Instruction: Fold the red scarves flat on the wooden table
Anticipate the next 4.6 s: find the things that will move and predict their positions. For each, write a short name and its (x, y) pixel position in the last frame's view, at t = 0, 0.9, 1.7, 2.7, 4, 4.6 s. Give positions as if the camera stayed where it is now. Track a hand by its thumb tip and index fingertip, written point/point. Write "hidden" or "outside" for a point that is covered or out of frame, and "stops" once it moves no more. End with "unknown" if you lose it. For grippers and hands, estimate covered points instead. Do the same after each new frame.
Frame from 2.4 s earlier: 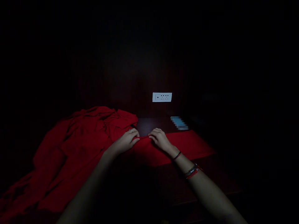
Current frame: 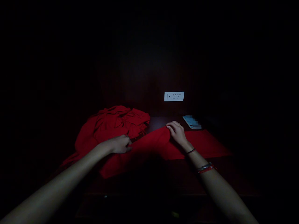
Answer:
red scarf: (147, 147) (148, 138) (155, 143) stops
left hand: (131, 148)/(127, 151) (134, 123)/(133, 124) (152, 133)/(153, 134) (151, 135)/(150, 135) (149, 132)/(150, 134) (146, 131)/(146, 132)
right hand: (168, 126)/(165, 128) (162, 135)/(162, 135) (164, 131)/(163, 133) (159, 136)/(157, 129) (163, 133)/(162, 134) (164, 130)/(164, 132)

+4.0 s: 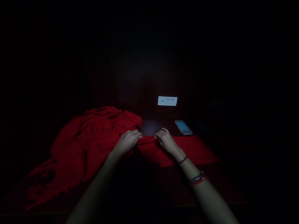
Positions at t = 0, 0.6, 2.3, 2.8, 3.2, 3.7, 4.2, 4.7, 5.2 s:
red scarf: (147, 149) (146, 147) (146, 147) (142, 144) (141, 144) (144, 147) (145, 149) (140, 141) (137, 140)
left hand: (141, 137)/(141, 138) (138, 135)/(138, 136) (135, 149)/(131, 150) (133, 134)/(134, 132) (128, 131)/(128, 132) (143, 138)/(145, 135) (146, 143)/(146, 136) (127, 127)/(128, 131) (94, 123)/(92, 122)
right hand: (155, 137)/(154, 139) (157, 135)/(156, 136) (168, 132)/(164, 132) (165, 133)/(162, 132) (157, 135)/(156, 135) (157, 134)/(156, 137) (157, 135)/(156, 136) (160, 135)/(157, 136) (157, 143)/(155, 138)

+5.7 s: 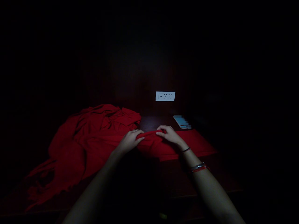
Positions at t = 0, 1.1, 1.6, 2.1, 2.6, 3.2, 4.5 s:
left hand: (144, 137)/(145, 136) (141, 135)/(140, 136) (140, 137)/(139, 136) (142, 139)/(140, 141) (142, 138)/(142, 140) (139, 136)/(139, 138) (142, 138)/(143, 138)
right hand: (156, 133)/(156, 133) (154, 132)/(153, 134) (153, 132)/(152, 133) (151, 137)/(149, 136) (148, 139)/(147, 140) (153, 136)/(150, 136) (148, 141)/(146, 136)

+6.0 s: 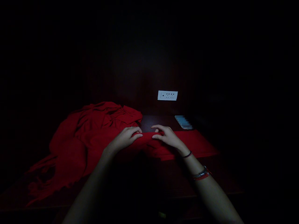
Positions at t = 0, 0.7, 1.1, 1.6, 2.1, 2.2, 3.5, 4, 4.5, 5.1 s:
red scarf: (145, 145) (145, 147) (144, 144) (145, 147) (144, 141) (142, 133) (139, 146) (146, 149) (142, 132) (131, 145)
left hand: (143, 134)/(143, 136) (144, 137)/(146, 138) (140, 134)/(142, 135) (143, 137)/(143, 138) (143, 133)/(141, 133) (142, 127)/(142, 126) (83, 130)/(90, 131) (137, 135)/(140, 128) (139, 109)/(140, 109) (115, 127)/(115, 122)
right hand: (152, 137)/(151, 129) (151, 140)/(149, 135) (156, 132)/(157, 134) (153, 135)/(154, 136) (167, 123)/(166, 124) (174, 112)/(173, 113) (193, 138)/(194, 140) (185, 130)/(184, 132) (161, 115)/(159, 111) (157, 137)/(157, 128)

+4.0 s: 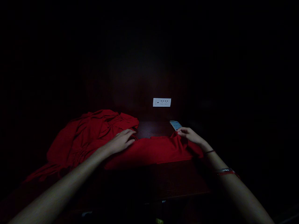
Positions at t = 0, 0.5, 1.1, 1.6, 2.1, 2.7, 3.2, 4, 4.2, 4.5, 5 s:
red scarf: (143, 152) (138, 136) (128, 150) (129, 150) (130, 151) (130, 151) (130, 151) (130, 151) (130, 151) (130, 151) (114, 153)
left hand: (133, 139)/(136, 132) (135, 115)/(136, 115) (113, 133)/(113, 128) (138, 158)/(138, 147) (151, 149)/(149, 142) (158, 147)/(155, 139) (163, 158)/(162, 145) (158, 150)/(157, 142) (154, 152)/(152, 144) (139, 142)/(139, 136) (89, 141)/(87, 135)
right hand: (177, 133)/(177, 135) (155, 120)/(153, 117) (153, 141)/(153, 132) (157, 141)/(158, 135) (170, 144)/(169, 138) (172, 144)/(171, 138) (171, 151)/(170, 142) (170, 151)/(170, 143) (185, 149)/(186, 142) (173, 141)/(173, 134) (121, 140)/(120, 135)

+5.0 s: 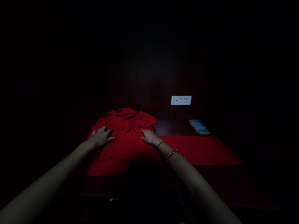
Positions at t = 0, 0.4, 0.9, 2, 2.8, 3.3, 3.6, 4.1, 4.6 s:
red scarf: (135, 149) (136, 145) (151, 132) (161, 149) (165, 139) (169, 146) (168, 149) (175, 149) (178, 149)
left hand: (115, 137)/(113, 131) (114, 132)/(113, 135) (138, 116)/(139, 118) (135, 155)/(145, 147) (153, 140)/(157, 136) (163, 151)/(167, 153) (166, 138)/(167, 140) (185, 137)/(184, 136) (199, 140)/(190, 144)
right hand: (141, 138)/(140, 133) (147, 131)/(149, 132) (183, 117)/(180, 116) (200, 150)/(194, 146) (209, 156)/(198, 146) (220, 159)/(212, 146) (217, 151)/(213, 149) (222, 147)/(215, 145) (239, 165)/(231, 164)

